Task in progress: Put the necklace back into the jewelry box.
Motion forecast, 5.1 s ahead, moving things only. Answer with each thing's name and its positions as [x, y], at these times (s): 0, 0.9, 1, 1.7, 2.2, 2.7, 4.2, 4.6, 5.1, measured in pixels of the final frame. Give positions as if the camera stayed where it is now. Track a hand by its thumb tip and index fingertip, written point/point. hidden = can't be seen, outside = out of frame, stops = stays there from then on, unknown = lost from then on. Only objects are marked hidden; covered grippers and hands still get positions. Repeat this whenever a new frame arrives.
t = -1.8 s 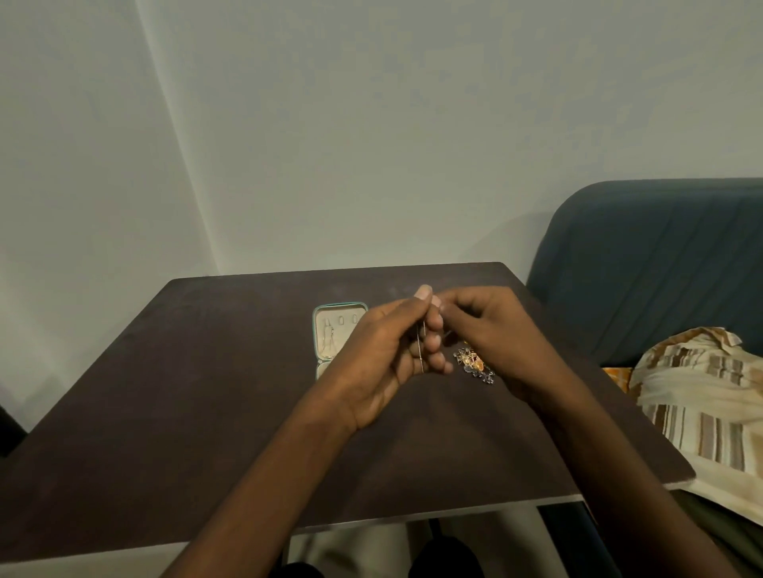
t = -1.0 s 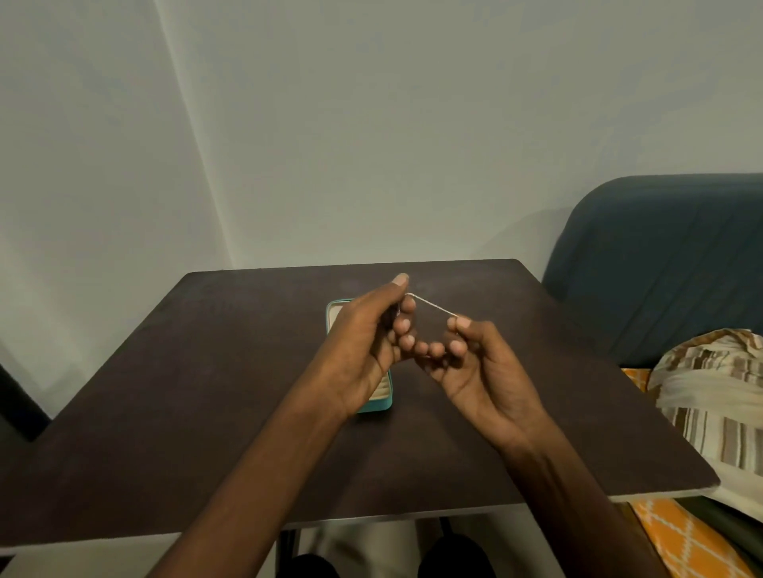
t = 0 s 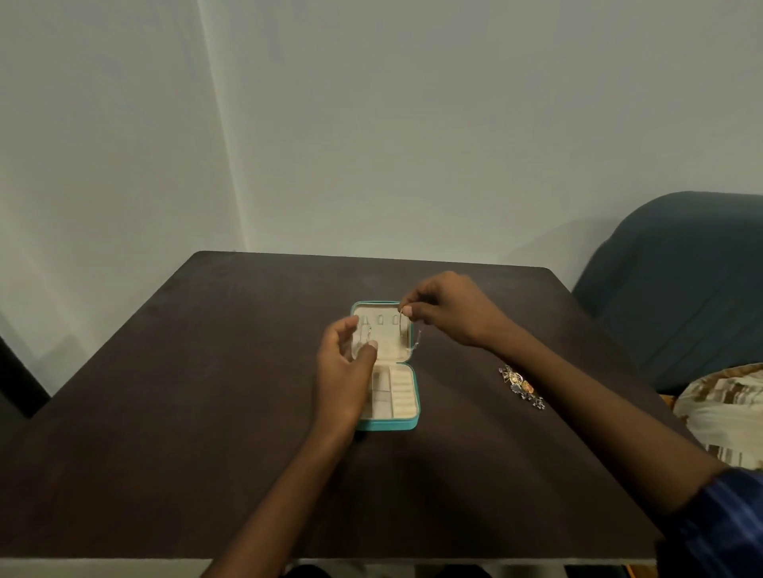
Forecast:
thin silver chain necklace: [415, 334] [388, 335] [387, 337] [385, 332] [383, 331] stops
left hand: [370, 341]/[357, 315] [368, 334]/[355, 306] [372, 337]/[356, 304] [384, 325]/[359, 304] [379, 323]/[359, 303] [383, 326]/[363, 303] [378, 328]/[361, 305] [377, 323]/[361, 304] [382, 330]/[363, 304]
right hand: [404, 306]/[399, 309] [387, 314]/[382, 318] [386, 316]/[381, 319] [383, 306]/[387, 307] [386, 310]/[394, 312] [390, 313]/[399, 316] [392, 322]/[398, 326] [392, 314]/[397, 318] [390, 308]/[404, 294]

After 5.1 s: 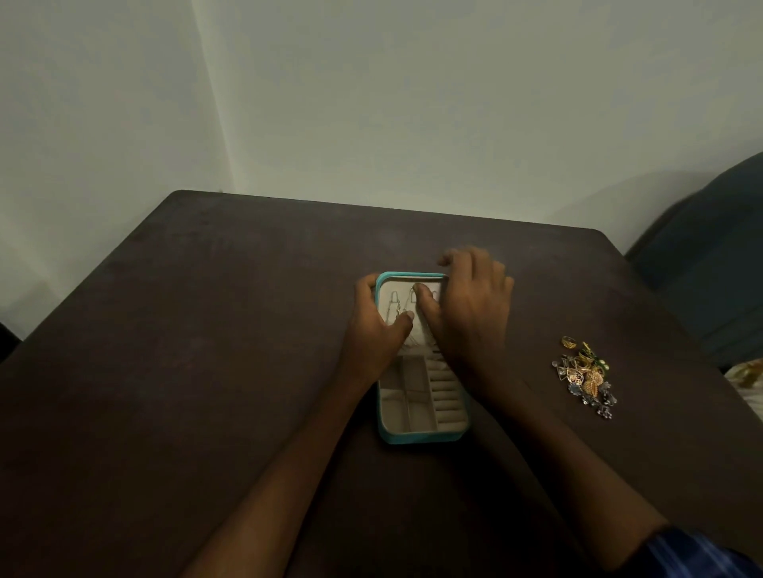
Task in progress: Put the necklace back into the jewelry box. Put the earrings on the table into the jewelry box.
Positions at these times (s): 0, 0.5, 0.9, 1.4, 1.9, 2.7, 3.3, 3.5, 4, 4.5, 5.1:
rose-gold drop earring: [593, 383] [593, 383] [593, 383] [593, 383] [593, 383] [593, 383] [593, 383] [599, 384] [619, 387] [618, 406] [565, 402]
left hand: [412, 312]/[388, 275] [416, 321]/[391, 274] [398, 307]/[389, 275] [398, 308]/[389, 277] [397, 311]/[389, 278] [377, 299]/[362, 272] [565, 331]/[571, 305] [588, 362]/[594, 341] [578, 385]/[597, 382] [620, 410]/[639, 394] [561, 390]/[580, 376]
right hand: [425, 284]/[445, 266] [422, 295]/[445, 249] [442, 318]/[473, 273] [432, 324]/[473, 275] [429, 315]/[471, 271] [558, 364]/[572, 337] [608, 389]/[598, 365] [600, 385]/[588, 370] [637, 373]/[631, 370] [618, 412]/[591, 391] [620, 382]/[606, 371]

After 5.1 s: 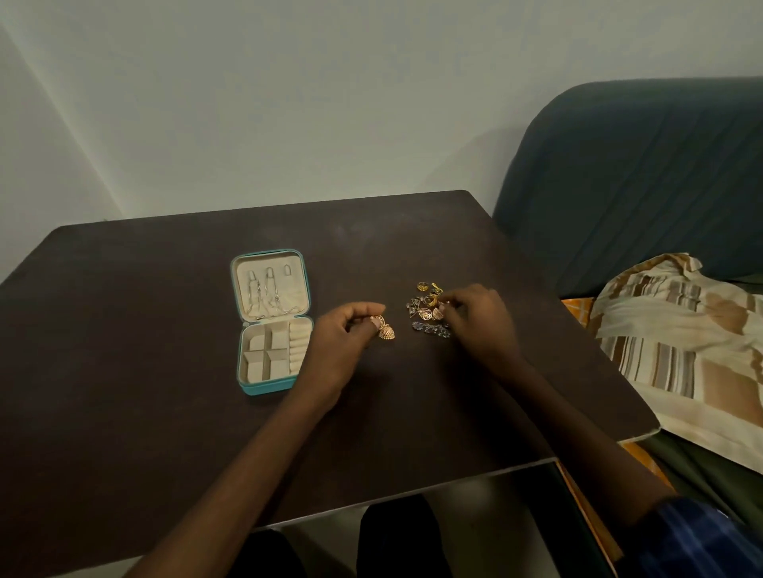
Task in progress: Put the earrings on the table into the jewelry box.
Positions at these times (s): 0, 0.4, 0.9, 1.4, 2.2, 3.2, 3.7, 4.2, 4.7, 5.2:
rose-gold drop earring: [384, 328] [376, 328] [366, 326] [288, 318] [258, 358] [253, 354] [242, 362] [243, 367] hidden hidden
rose-gold drop earring: [429, 313] [423, 314] [423, 294] [305, 313] [264, 357] [256, 353] [264, 355] [253, 358] hidden hidden
left hand: [378, 319]/[385, 303] [373, 320]/[376, 304] [359, 313]/[373, 294] [284, 301]/[296, 275] [241, 347]/[255, 333] [242, 348]/[257, 344] [236, 334]/[249, 321] [239, 343]/[249, 333] [239, 352]/[255, 345] [246, 351]/[255, 358]
right hand: [445, 305]/[438, 300] [423, 309]/[429, 307] [423, 286]/[416, 293] [307, 308]/[295, 308] [263, 344]/[255, 356] [258, 346]/[253, 365] [263, 336]/[256, 353] [250, 358]/[256, 350] [255, 358]/[251, 364] [255, 363]/[256, 366]

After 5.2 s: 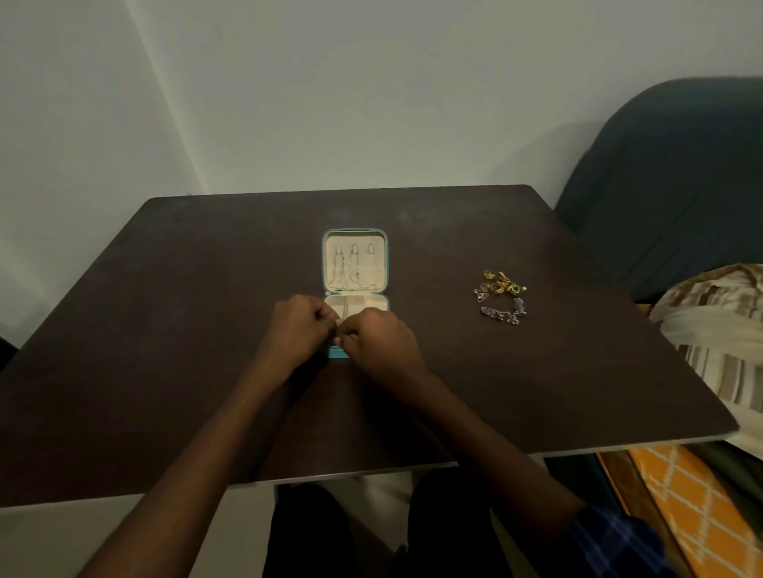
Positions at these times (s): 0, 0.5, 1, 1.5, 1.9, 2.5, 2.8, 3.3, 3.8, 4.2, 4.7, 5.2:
green and gold earring: [515, 290] [515, 290] [515, 290] [527, 279] [550, 271] [537, 261] [475, 259] [393, 279] [374, 290] [364, 305] [360, 327] [358, 332]
green and gold earring: [503, 278] [503, 278] [503, 278] [505, 279] [513, 275] [508, 241] [446, 254] [373, 265] [362, 281] [353, 309] [351, 335] [353, 337]
left hand: [331, 318]/[339, 325] [405, 281]/[401, 283] [491, 268]/[488, 251] [499, 273]/[500, 272] [506, 275]/[504, 278] [504, 243]/[511, 233] [447, 252]/[447, 239] [372, 268]/[376, 252] [362, 284]/[359, 272] [348, 304]/[353, 311] [346, 334]/[345, 341] [346, 329]/[344, 334]
right hand: [342, 329]/[340, 332] [510, 297]/[505, 299] [510, 284]/[516, 294] [528, 286]/[531, 287] [547, 275]/[543, 273] [534, 251]/[530, 244] [479, 250]/[475, 237] [401, 270]/[390, 261] [376, 274]/[371, 276] [364, 298]/[359, 298] [359, 322]/[351, 322] [358, 318]/[350, 323]

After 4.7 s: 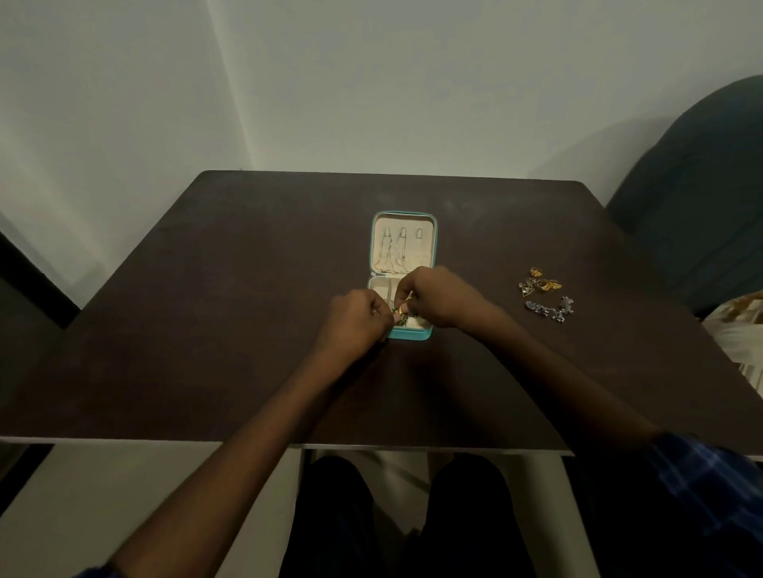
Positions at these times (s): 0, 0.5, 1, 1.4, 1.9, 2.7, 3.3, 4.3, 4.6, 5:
small silver geometric earring: [525, 286] [525, 286] [525, 286] [525, 286] [525, 286] [525, 286] [538, 282] [482, 237] [454, 242] [415, 261]
small silver geometric earring: [529, 290] [529, 290] [529, 290] [529, 290] [529, 290] [529, 290] [543, 282] [513, 237] [471, 244] [430, 265]
left hand: [392, 315]/[390, 322] [391, 310]/[389, 315] [389, 290]/[391, 305] [388, 292]/[390, 303] [464, 275]/[465, 280] [520, 286]/[518, 289] [534, 277]/[533, 279] [478, 225]/[490, 220] [451, 231]/[456, 222] [412, 252]/[413, 241]
right hand: [405, 304]/[397, 304] [404, 300]/[395, 305] [398, 302]/[395, 304] [398, 299]/[396, 306] [520, 287]/[513, 288] [542, 281]/[534, 277] [550, 280]/[549, 283] [515, 242]/[510, 245] [484, 244]/[472, 244] [434, 258]/[429, 256]

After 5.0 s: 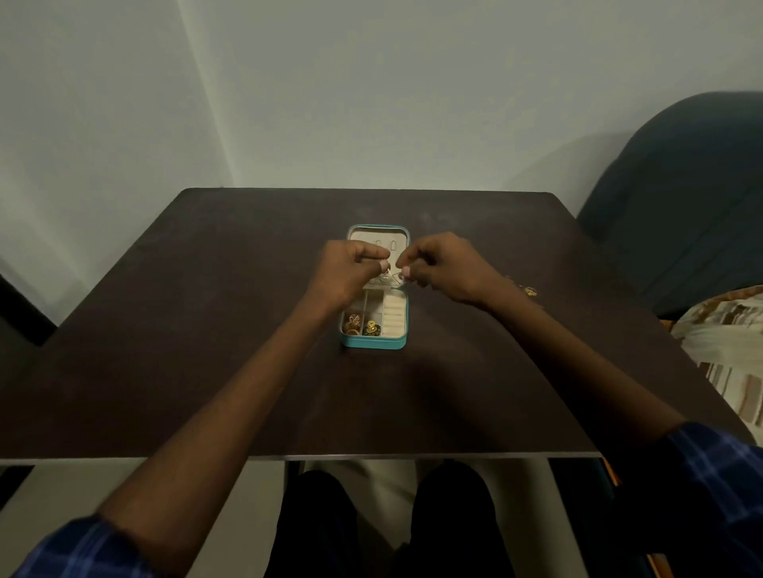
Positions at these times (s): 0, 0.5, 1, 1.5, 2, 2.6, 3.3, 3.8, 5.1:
small silver geometric earring: [387, 272] [383, 289] hidden hidden hidden [376, 306] stops
small silver geometric earring: [401, 275] [393, 285] [388, 293] [373, 305] [377, 304] stops
silver flower dangle earring: [512, 316] [512, 316] [512, 316] [512, 316] [512, 316] [512, 316] [517, 311] [500, 302] [503, 297]
silver flower dangle earring: [534, 314] [534, 314] [534, 314] [534, 314] [534, 314] [534, 314] [547, 317] [549, 311] [549, 303]
left hand: [384, 264]/[385, 252] [375, 295]/[379, 293] [376, 290]/[374, 295] [354, 281]/[356, 279] [401, 270]/[403, 264] [518, 316]/[514, 300] [507, 290]/[508, 292] [507, 287]/[508, 278] [501, 288]/[508, 278]
right hand: [405, 268]/[400, 267] [399, 278]/[389, 272] [395, 285]/[387, 281] [381, 291]/[371, 295] [422, 289]/[416, 287] [539, 312]/[528, 298] [551, 315]/[535, 311] [552, 314]/[552, 320] [563, 298]/[557, 293]

